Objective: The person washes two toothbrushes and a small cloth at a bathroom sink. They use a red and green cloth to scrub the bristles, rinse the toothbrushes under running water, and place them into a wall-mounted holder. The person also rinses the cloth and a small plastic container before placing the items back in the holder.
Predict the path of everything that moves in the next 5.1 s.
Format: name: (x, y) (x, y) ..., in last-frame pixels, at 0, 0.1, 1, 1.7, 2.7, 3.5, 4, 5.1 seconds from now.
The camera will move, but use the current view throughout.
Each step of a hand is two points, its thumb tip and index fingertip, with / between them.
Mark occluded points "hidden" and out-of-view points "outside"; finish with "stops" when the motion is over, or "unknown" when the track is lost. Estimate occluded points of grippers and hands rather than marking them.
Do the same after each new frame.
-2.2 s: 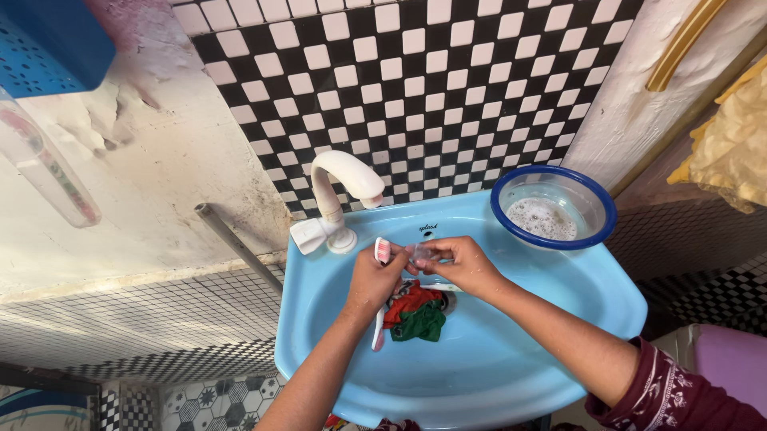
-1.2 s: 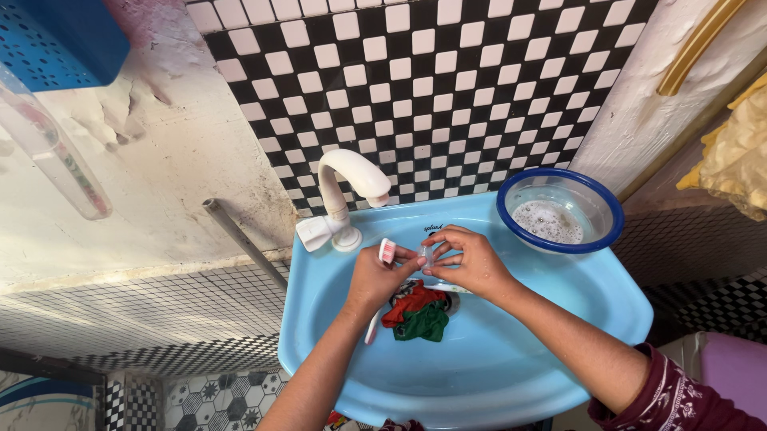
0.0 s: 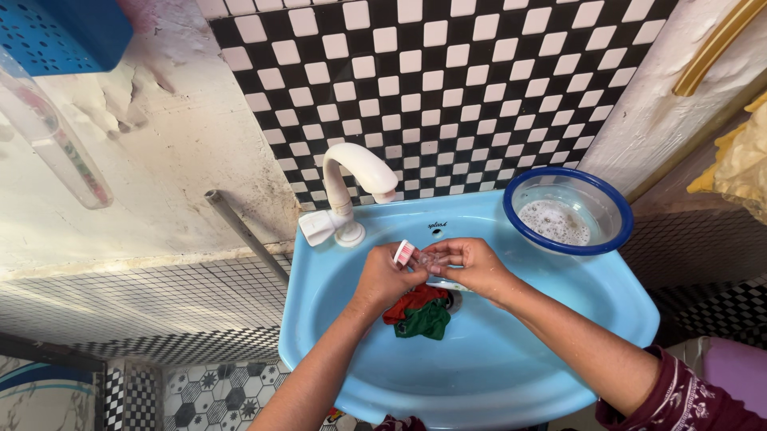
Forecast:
pink and white toothbrush: (393, 273) (382, 291) (283, 277) (285, 272) (289, 273) (347, 281) (338, 283) (371, 245)
clear plastic toothbrush cap: (427, 260) (431, 261) (431, 288) (386, 264) (390, 271) (409, 274) (407, 264) hidden
left hand: (423, 269)/(421, 267) (421, 264)/(420, 261) (329, 230)/(307, 207) (332, 238)/(307, 220) (319, 218)/(315, 239) (401, 275)/(400, 255) (408, 237)/(380, 247) (446, 235)/(415, 234)
right hand: (432, 271)/(424, 255) (435, 267)/(423, 252) (426, 274)/(421, 283) (390, 260)/(383, 264) (390, 262)/(386, 269) (403, 253)/(393, 259) (408, 240)/(395, 255) (381, 256)/(377, 267)

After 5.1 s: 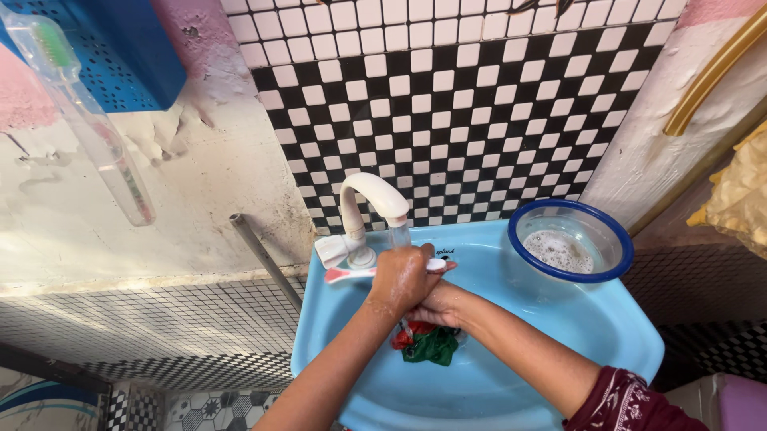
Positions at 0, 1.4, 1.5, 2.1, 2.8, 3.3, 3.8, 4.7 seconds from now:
pink and white toothbrush: (383, 271) (294, 290) (287, 292) (317, 298) (383, 333) (379, 310) (385, 319) (404, 318)
clear plastic toothbrush cap: hidden (397, 299) (396, 302) (420, 304) (451, 308) (456, 294) (456, 294) (448, 297)
left hand: (456, 263)/(426, 261) (338, 263)/(321, 240) (336, 265)/(323, 240) (390, 281)/(374, 266) (446, 281)/(432, 281) (442, 307)/(430, 287) (433, 298)/(444, 287) (439, 279)/(429, 278)
right hand: (392, 282)/(389, 293) (396, 307)/(388, 290) (395, 306)/(390, 289) (437, 291)/(413, 278) (455, 295)/(451, 294) (468, 289)/(454, 282) (468, 289)/(456, 279) (463, 295)/(453, 283)

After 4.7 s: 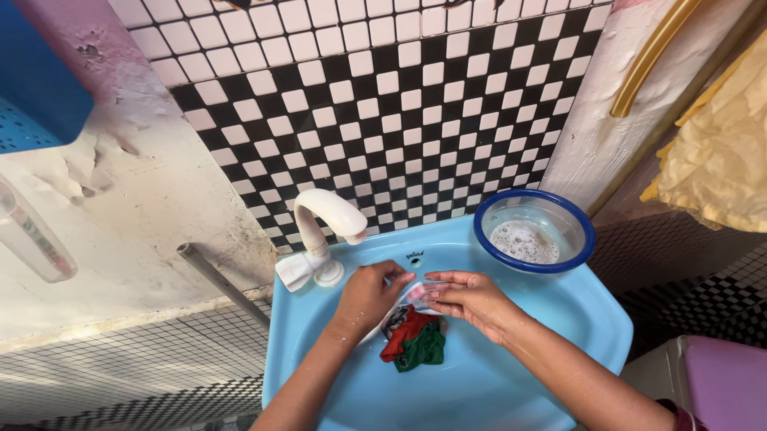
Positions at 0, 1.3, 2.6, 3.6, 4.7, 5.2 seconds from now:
pink and white toothbrush: (381, 322) (362, 306) (352, 308) (413, 309) (353, 318) hidden
clear plastic toothbrush cap: (424, 295) (422, 286) (423, 290) (402, 252) (337, 278) hidden
left hand: (413, 279)/(403, 277) (408, 289)/(400, 286) (420, 299)/(410, 286) (406, 286)/(404, 239) (355, 316)/(332, 244) unknown
right hand: (440, 291)/(428, 279) (432, 299)/(421, 267) (432, 292)/(424, 278) (422, 313)/(414, 315) unknown

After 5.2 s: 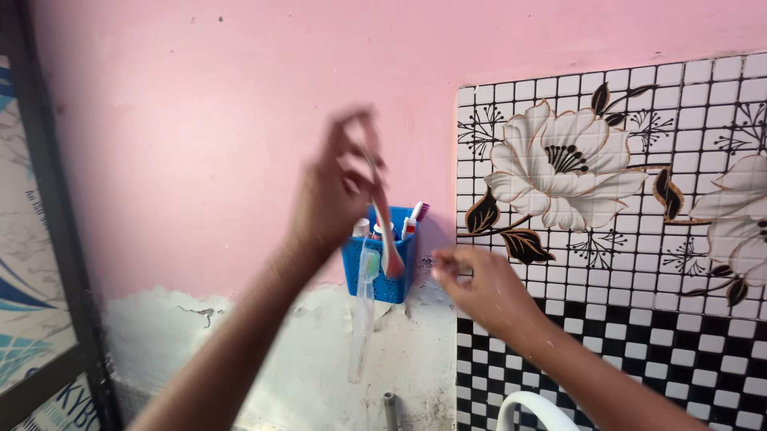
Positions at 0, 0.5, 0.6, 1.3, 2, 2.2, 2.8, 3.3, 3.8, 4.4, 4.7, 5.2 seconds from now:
pink and white toothbrush: (379, 198) (282, 113) (286, 130) (317, 183) (280, 171) (280, 171) (280, 171) hidden hidden hidden hidden hidden
clear plastic toothbrush cap: (367, 134) (271, 62) (280, 80) (319, 162) (280, 167) (280, 167) (280, 167) hidden hidden hidden hidden hidden
left hand: (369, 179)/(365, 115) (302, 101)/(296, 45) (306, 115)/(301, 61) (331, 185)/(340, 158) (295, 149)/(303, 104) (378, 144)/(390, 114) (515, 297)/(500, 286) outside outside outside (543, 413)/outside outside
right hand: (435, 276)/(434, 263) (370, 208)/(372, 197) (369, 211)/(371, 197) (376, 222)/(375, 196) (416, 186)/(420, 167) (544, 28)/(554, 44) (542, 319)/(541, 317) outside outside outside outside outside

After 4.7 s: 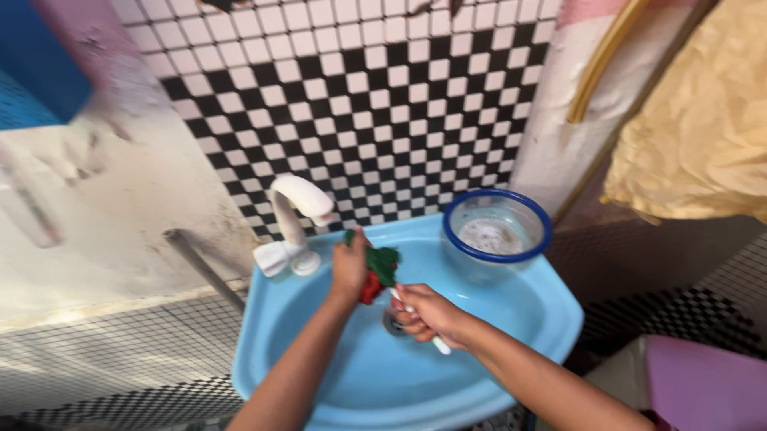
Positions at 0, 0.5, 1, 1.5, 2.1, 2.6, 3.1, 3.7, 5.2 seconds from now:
white toothbrush with green markings: (415, 315) (420, 303) (386, 283) (398, 261) (417, 243) (419, 249) (367, 244) (370, 318) (373, 314)
red and green cloth: (376, 269) (422, 288) (408, 277) (380, 256) (357, 276) (377, 304) stops
left hand: (362, 228)/(371, 247) (413, 264)/(410, 258) (408, 251)/(401, 271) (387, 238)/(380, 250) (358, 235)/(359, 258) (372, 236)/(386, 246) (357, 232)/(358, 249) (292, 246)/(268, 245) (279, 234)/(281, 251)
right hand: (400, 287)/(405, 309) (407, 292)/(405, 308) (420, 259)/(412, 251) (434, 252)/(428, 248) (492, 228)/(490, 224) (482, 229)/(482, 223) (449, 211)/(439, 214) (358, 267)/(351, 275) (340, 281)/(338, 278)

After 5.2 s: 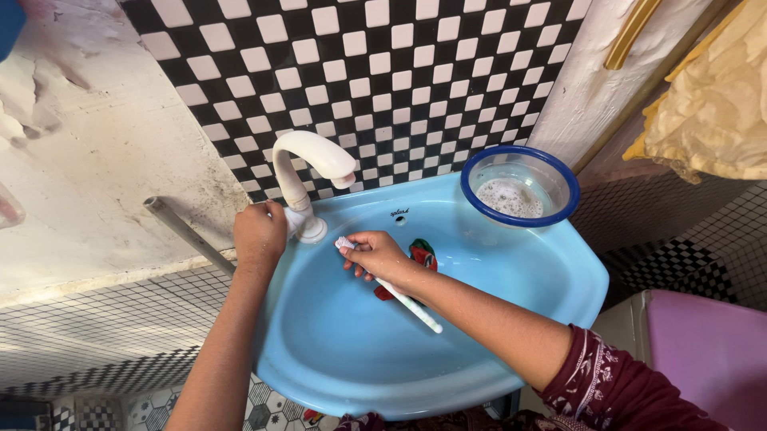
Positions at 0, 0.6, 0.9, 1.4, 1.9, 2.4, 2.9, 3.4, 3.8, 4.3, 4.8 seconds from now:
white toothbrush with green markings: (391, 287) (392, 288) (391, 288) (387, 281) (381, 283) (395, 276) (354, 246) (368, 279) (357, 271) (371, 254) (350, 252)
left hand: (273, 201)/(276, 220) (272, 201)/(273, 218) (272, 202)/(275, 220) (329, 233)/(315, 235) (361, 205)/(373, 226) (373, 210)/(381, 224) (336, 181)/(347, 188) (375, 184)/(381, 189) (355, 188)/(354, 191) (370, 237)/(342, 227) (293, 234)/(284, 222)
right hand: (342, 250)/(339, 247) (343, 250)/(339, 249) (343, 249)/(340, 251) (351, 246)/(341, 245) (362, 226)/(356, 235) (371, 220)/(370, 236) (360, 231)/(358, 267) (352, 256)/(357, 273) (354, 249)/(362, 286) (363, 232)/(345, 251) (342, 259)/(338, 254)

